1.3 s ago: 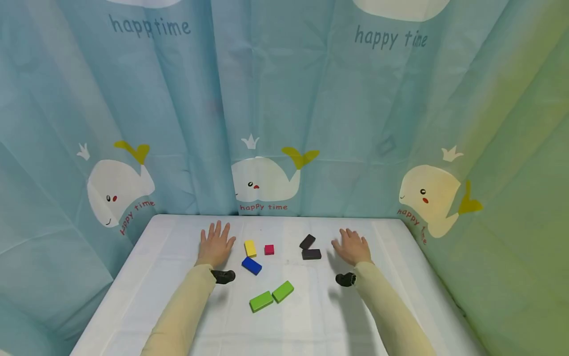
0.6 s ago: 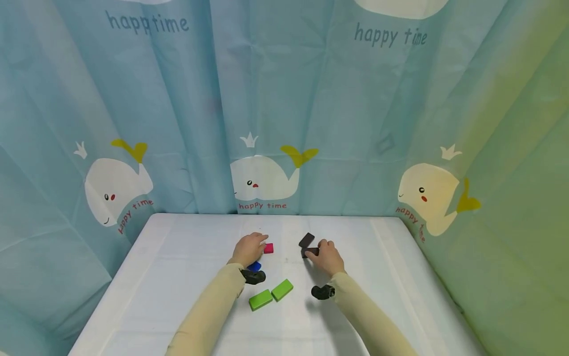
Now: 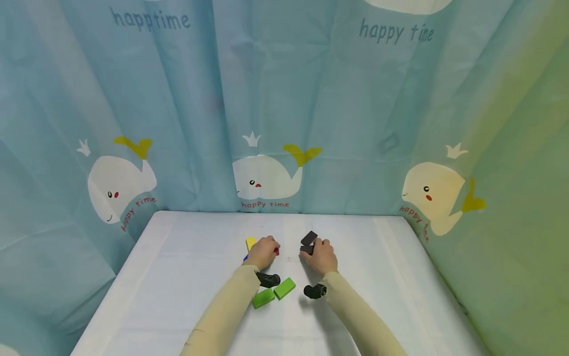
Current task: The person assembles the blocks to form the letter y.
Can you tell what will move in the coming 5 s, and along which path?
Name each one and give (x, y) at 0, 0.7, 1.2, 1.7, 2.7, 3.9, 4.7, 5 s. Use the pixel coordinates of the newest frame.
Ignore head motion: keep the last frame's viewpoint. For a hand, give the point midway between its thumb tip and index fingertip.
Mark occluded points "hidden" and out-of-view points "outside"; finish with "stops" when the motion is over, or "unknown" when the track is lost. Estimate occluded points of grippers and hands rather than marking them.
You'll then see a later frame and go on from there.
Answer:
small pink block: (276, 251) (301, 258) stops
dark brown block: (307, 250) (323, 248) (325, 250) (322, 250) (318, 252) stops
left hand: (288, 251) (315, 259) stops
right hand: (320, 249) (335, 248) (336, 251) (332, 250) (327, 252) stops

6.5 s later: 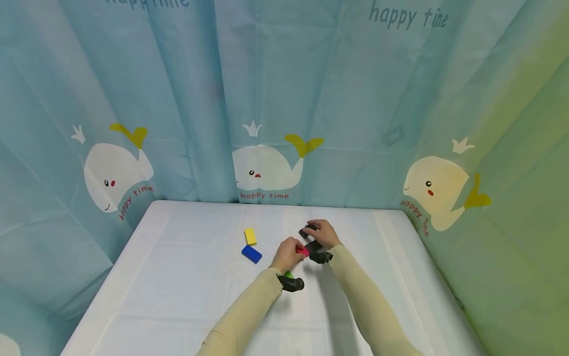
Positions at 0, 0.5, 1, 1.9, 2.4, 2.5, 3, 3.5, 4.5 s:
dark brown block: (308, 230) (308, 230) (308, 231) (333, 234) (333, 235) (332, 236) (331, 236) stops
right hand: (317, 226) (315, 229) (316, 231) (341, 233) (340, 235) (340, 234) (338, 235) stops

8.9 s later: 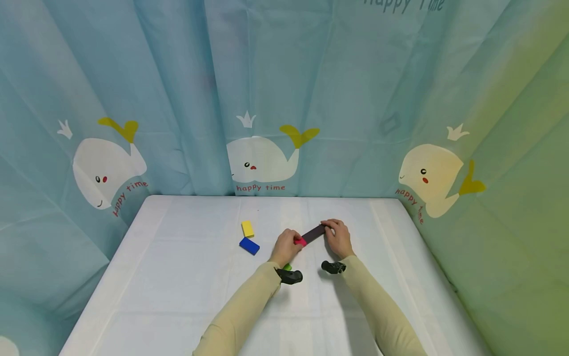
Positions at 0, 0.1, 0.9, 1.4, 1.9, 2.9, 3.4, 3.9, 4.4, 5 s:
blue block: (249, 246) (249, 246) (249, 246) (249, 246) (249, 246) (251, 247) (253, 247) (259, 247) (268, 244) (276, 237)
left hand: (313, 243) (313, 243) (313, 243) (313, 243) (313, 243) (278, 241) (265, 246) (272, 248) (282, 244) (289, 237)
right hand: (335, 225) (335, 225) (335, 225) (334, 226) (334, 226) (333, 225) (332, 226) (320, 235) (316, 240) (316, 240)

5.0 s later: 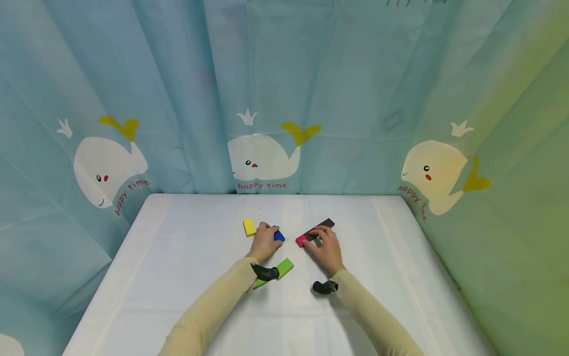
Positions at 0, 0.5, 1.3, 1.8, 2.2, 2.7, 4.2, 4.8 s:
blue block: (277, 235) (280, 235) (293, 232) stops
left hand: (291, 235) (293, 233) (303, 230) (306, 228) (306, 228) (306, 227) (292, 220) (267, 227)

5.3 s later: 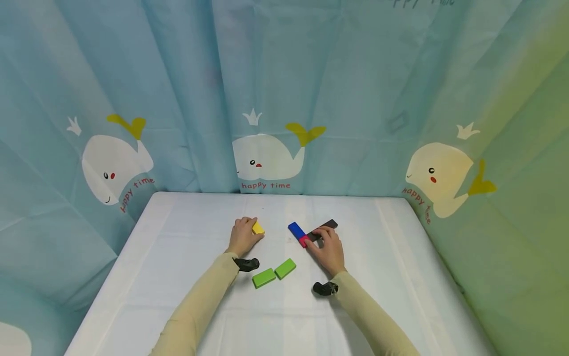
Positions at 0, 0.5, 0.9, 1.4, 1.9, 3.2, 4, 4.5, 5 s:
yellow block: (257, 227) (260, 224) (263, 219) (278, 215) (279, 212) (287, 217) stops
left hand: (271, 227) (274, 223) (276, 219) (288, 215) (290, 213) (297, 218) stops

